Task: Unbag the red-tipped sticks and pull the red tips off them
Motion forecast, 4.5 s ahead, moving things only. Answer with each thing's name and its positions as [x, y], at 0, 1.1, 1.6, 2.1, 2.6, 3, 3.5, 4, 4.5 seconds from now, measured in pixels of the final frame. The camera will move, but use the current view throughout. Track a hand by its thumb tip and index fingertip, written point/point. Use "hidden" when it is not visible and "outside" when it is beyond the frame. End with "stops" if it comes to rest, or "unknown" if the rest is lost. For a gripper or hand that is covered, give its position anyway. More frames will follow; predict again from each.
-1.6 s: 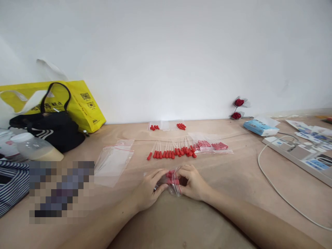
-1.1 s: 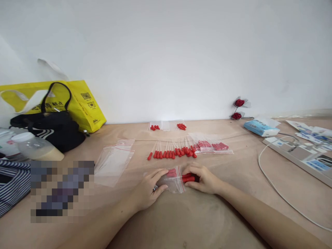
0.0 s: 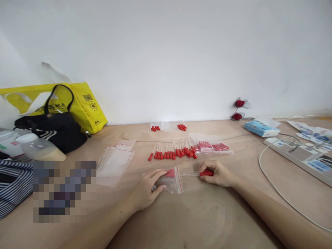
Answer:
bunch of red-tipped sticks: [199, 174] [165, 153] hidden hidden hidden hidden hidden hidden hidden
bunch of red-tipped sticks: [166, 174] [166, 174] [166, 174] [166, 174] [166, 174] [166, 174] [168, 175] [171, 181] [180, 180]
left hand: [164, 186]/[168, 173] [161, 160]/[161, 153] [170, 166]/[165, 152] [168, 160]/[166, 150] [166, 160]/[164, 152] [165, 186]/[169, 173] stops
right hand: [201, 178]/[202, 177] [165, 156]/[169, 155] [179, 157]/[180, 158] [174, 152]/[176, 153] [178, 154]/[180, 156] [180, 182]/[179, 180] [175, 183]/[174, 174] [177, 189]/[180, 180] [185, 184]/[186, 180]

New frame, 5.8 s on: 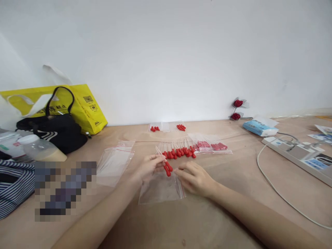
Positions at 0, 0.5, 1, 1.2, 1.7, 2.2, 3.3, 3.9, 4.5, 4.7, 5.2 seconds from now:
clear zip bag: [162, 187] [162, 187] [162, 187] [162, 187] [162, 187] [162, 187] [108, 175] [111, 176] stops
bunch of red-tipped sticks: [165, 163] [156, 153] stops
left hand: [167, 156]/[165, 160] [166, 149]/[162, 147] [160, 148]/[156, 146] [155, 151]/[152, 151] [154, 155]/[152, 157] [162, 177]/[159, 172] [123, 169]/[120, 171] [164, 182]/[164, 185] stops
right hand: [183, 177]/[174, 175] [193, 176]/[188, 174] [192, 177]/[188, 178] [192, 178]/[188, 178] [192, 178]/[187, 179] [183, 201]/[173, 186] [196, 162]/[192, 160] [206, 146]/[206, 149] [207, 144]/[205, 147] [200, 149]/[201, 146] [205, 141]/[202, 141]

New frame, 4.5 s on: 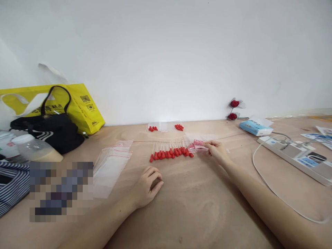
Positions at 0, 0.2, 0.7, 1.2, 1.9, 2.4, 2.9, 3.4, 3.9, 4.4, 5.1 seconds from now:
clear zip bag: [199, 144] [198, 143] [198, 142] [169, 175] [159, 196] [158, 196] [158, 196] [160, 198] [162, 193] [164, 184] [165, 175]
left hand: [161, 182]/[161, 183] [161, 181]/[161, 183] [161, 181]/[161, 183] [148, 165]/[151, 163] [171, 181]/[177, 183] [174, 180]/[175, 183] [176, 184]/[179, 188] [176, 186]/[176, 195] [169, 184]/[177, 179] [168, 194]/[172, 173] [168, 179]/[170, 169]
right hand: [204, 144]/[202, 146] [198, 149]/[199, 146] [203, 141]/[199, 141] [182, 156]/[183, 163] [184, 185]/[182, 186] [182, 188]/[180, 190] [180, 189]/[179, 192] [180, 190]/[182, 194] [183, 186]/[182, 189] [175, 182]/[171, 177] [175, 183]/[174, 174]

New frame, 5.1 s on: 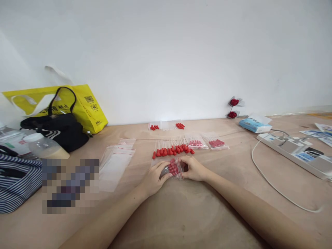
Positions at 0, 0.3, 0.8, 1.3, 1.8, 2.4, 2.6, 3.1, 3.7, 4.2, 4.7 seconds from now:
bunch of red-tipped sticks: hidden [171, 170] [174, 167] [202, 151] [170, 160] [151, 150] [151, 151] [154, 149] stops
bunch of red-tipped sticks: hidden hidden hidden [168, 167] [168, 167] [168, 167] [168, 167] [168, 167] [171, 169] [175, 169] [183, 168]
left hand: [170, 174]/[172, 165] [171, 174]/[172, 164] [171, 176]/[172, 165] [169, 175]/[172, 165] [169, 152]/[170, 155] [158, 148]/[152, 147] [156, 148]/[150, 146] [167, 171]/[169, 164] [168, 175]/[171, 165] stops
right hand: [177, 177]/[176, 169] [176, 178]/[178, 169] [181, 174]/[183, 168] [209, 151]/[212, 147] [173, 170]/[177, 164] [183, 167]/[183, 167] [181, 168]/[183, 170] [182, 169]/[175, 166] [175, 177]/[176, 167] [179, 177]/[180, 168] [187, 172]/[187, 167]

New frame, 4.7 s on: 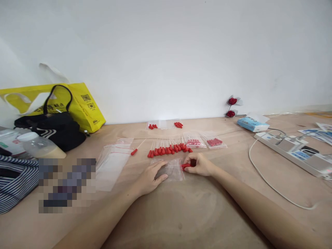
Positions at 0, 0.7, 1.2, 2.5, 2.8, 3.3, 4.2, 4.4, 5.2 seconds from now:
red-tipped stick: [137, 148] [137, 148] [137, 148] hidden hidden [140, 149] [147, 148] stops
bunch of red-tipped sticks: [180, 167] [188, 167] [198, 161] [153, 147] [152, 147] [153, 148] hidden hidden hidden
clear zip bag of red-tipped sticks: [193, 140] [193, 140] [193, 140] [193, 140] [193, 140] [193, 140] [193, 140] [193, 141] [207, 134]
left hand: [166, 175]/[168, 163] [165, 176]/[167, 164] [164, 176]/[167, 164] [159, 136]/[157, 138] [160, 143]/[155, 145] [138, 150]/[138, 149] [155, 148]/[148, 151] [149, 149]/[146, 152] [153, 155]/[153, 156]
right hand: [184, 171]/[185, 167] [191, 173]/[189, 165] [202, 166]/[204, 163] [186, 160]/[189, 161] [186, 161]/[189, 162] [186, 162]/[188, 163] [193, 154]/[194, 155] [200, 149]/[198, 146] [211, 135]/[210, 135]

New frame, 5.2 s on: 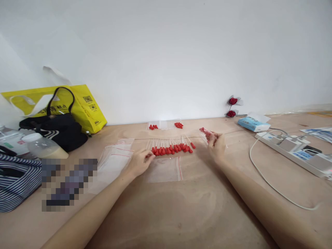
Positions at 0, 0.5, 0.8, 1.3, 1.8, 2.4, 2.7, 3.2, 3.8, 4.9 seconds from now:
clear zip bag: [163, 169] [165, 179] [140, 181] [119, 172] [117, 171] stops
clear zip bag of red-tipped sticks: [207, 134] [195, 149] [187, 168] [173, 174] [174, 173] [170, 174] stops
left hand: [154, 155]/[154, 156] [172, 172]/[169, 167] [145, 164]/[140, 161] [125, 162]/[127, 157] [151, 167]/[155, 165] [175, 179]/[177, 168] [175, 169]/[182, 167] [179, 169]/[182, 171] [182, 174]/[178, 177] [167, 180]/[173, 166]
right hand: [211, 135]/[211, 135] [212, 153]/[211, 154] [203, 162]/[202, 164] [179, 172]/[182, 168] [192, 161]/[196, 166] [189, 174]/[183, 172] [186, 173]/[183, 174] [186, 172]/[185, 174] [185, 175]/[188, 180] [183, 177]/[181, 175]

